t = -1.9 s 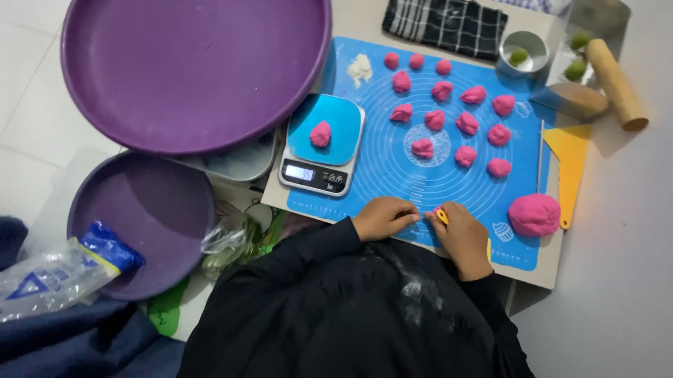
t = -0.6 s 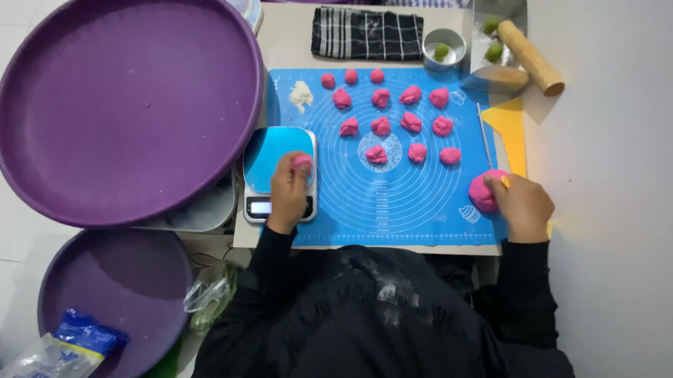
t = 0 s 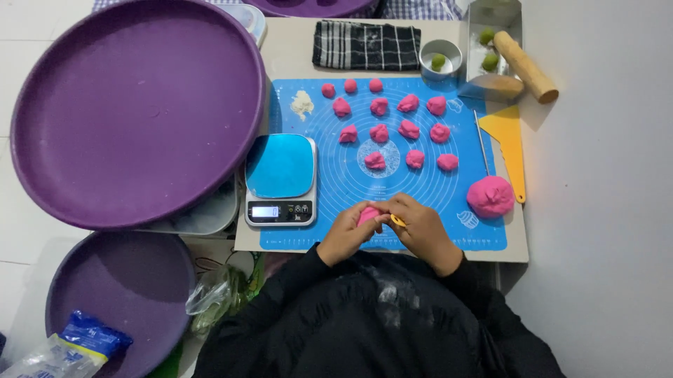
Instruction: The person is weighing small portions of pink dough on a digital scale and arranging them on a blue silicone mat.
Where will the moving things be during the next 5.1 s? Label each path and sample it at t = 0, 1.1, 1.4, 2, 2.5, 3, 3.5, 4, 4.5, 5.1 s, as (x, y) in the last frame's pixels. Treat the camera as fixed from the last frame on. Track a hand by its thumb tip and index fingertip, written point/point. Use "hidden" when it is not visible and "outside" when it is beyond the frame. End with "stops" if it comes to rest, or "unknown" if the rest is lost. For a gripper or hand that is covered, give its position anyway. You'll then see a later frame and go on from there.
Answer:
small pink dough portion: (368, 216) (365, 227) (290, 180) (283, 174) (278, 169) (278, 169) (278, 169) (278, 169) (278, 169) (342, 162)
small yellow dough cutter: (399, 220) (438, 206) (511, 192) (513, 190) (500, 186) (493, 186) stops
left hand: (384, 217)/(386, 214) (374, 222)/(374, 237) (293, 180)/(298, 164) (302, 156)/(298, 147) (358, 185)/(362, 176) (372, 196)/(374, 190) (371, 197)/(373, 192) (371, 199)/(372, 193) (326, 171)/(324, 159) (354, 163)/(351, 144)
right hand: (380, 216)/(374, 208) (427, 196)/(425, 205) (492, 192)/(504, 184) (500, 184)/(504, 186) (483, 182)/(495, 190) (479, 178)/(489, 188) (478, 176)/(490, 181) (480, 176)/(487, 177) stops

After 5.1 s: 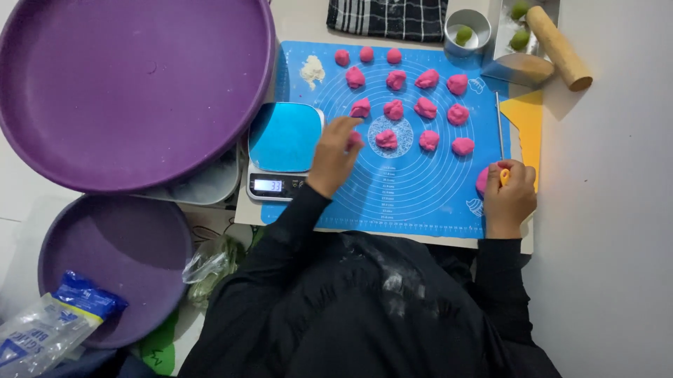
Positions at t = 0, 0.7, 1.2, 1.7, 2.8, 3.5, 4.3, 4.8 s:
large pink dough lump: (490, 183) (490, 183) (507, 183) (548, 185) (404, 185) (443, 185) (434, 181) (435, 179)
small yellow dough cutter: (505, 176) (537, 180) (526, 184) (575, 203) (474, 185) (520, 157) (423, 196) (423, 195)
thin metal rod: (500, 127) (500, 127) (500, 127) (526, 137) (490, 152) (503, 128) (510, 141) (510, 141)
left hand: (365, 142)/(364, 121) (396, 166)/(399, 153) (402, 187)/(409, 184) (408, 189)/(410, 180) (405, 202)/(408, 169) (438, 208)/(444, 152) (412, 198)/(408, 189) (410, 202)/(410, 188)
right hand: (496, 163)/(502, 166) (518, 168)/(533, 162) (498, 175)/(520, 166) (544, 177)/(575, 174) (462, 188)/(466, 185) (498, 148)/(507, 154) (470, 194)/(438, 206) (453, 191)/(433, 206)

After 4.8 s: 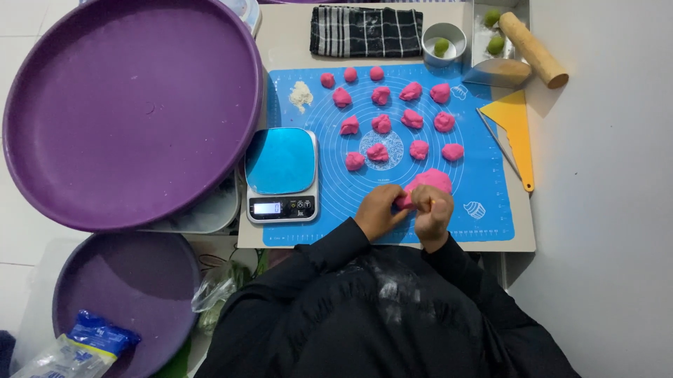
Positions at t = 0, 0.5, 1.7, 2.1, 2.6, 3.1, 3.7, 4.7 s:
small yellow dough cutter: (416, 203) hidden (405, 189) (406, 190) (407, 191) (405, 190) (404, 190) hidden
small pink dough portion: hidden hidden (391, 193) (392, 195) (278, 154) stops
left hand: (407, 211)/(405, 197) (402, 209)/(397, 205) (394, 200)/(393, 192) (393, 204)/(393, 190) (283, 161)/(281, 148) (338, 179)/(345, 161) (389, 201)/(399, 170) (400, 199)/(399, 189)
right hand: (444, 196)/(427, 212) (437, 179)/(425, 195) (433, 167)/(419, 188) (423, 167)/(412, 187) (440, 160)/(422, 181) (439, 160)/(420, 181) (442, 162)/(422, 180) (422, 175)/(414, 194)

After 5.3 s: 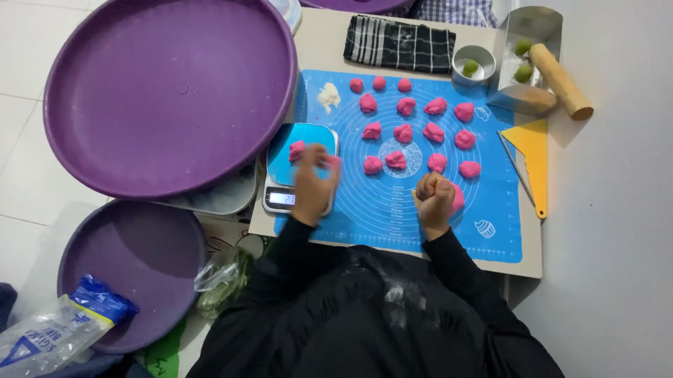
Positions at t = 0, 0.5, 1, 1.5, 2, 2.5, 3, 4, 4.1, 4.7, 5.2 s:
small yellow dough cutter: (415, 194) (413, 193) (413, 193) (412, 196) hidden hidden hidden (406, 207) stops
left hand: (339, 163)/(330, 152) (296, 150)/(297, 139) (273, 146)/(256, 123) (276, 144)/(270, 128) (303, 155)/(293, 137) (297, 146)/(296, 142) (294, 144)/(289, 142) (396, 209)/(394, 204) (397, 211)/(394, 207) (300, 145)/(296, 143) (365, 187)/(362, 167)
right hand: (447, 177)/(431, 195) (442, 177)/(426, 195) (442, 179)/(426, 196) (441, 181)/(425, 197) (439, 181)/(424, 197) (436, 181)/(424, 198) (388, 186)/(393, 202) (434, 192)/(419, 209) (428, 193)/(415, 210) (427, 190)/(414, 208) (445, 201)/(423, 212)

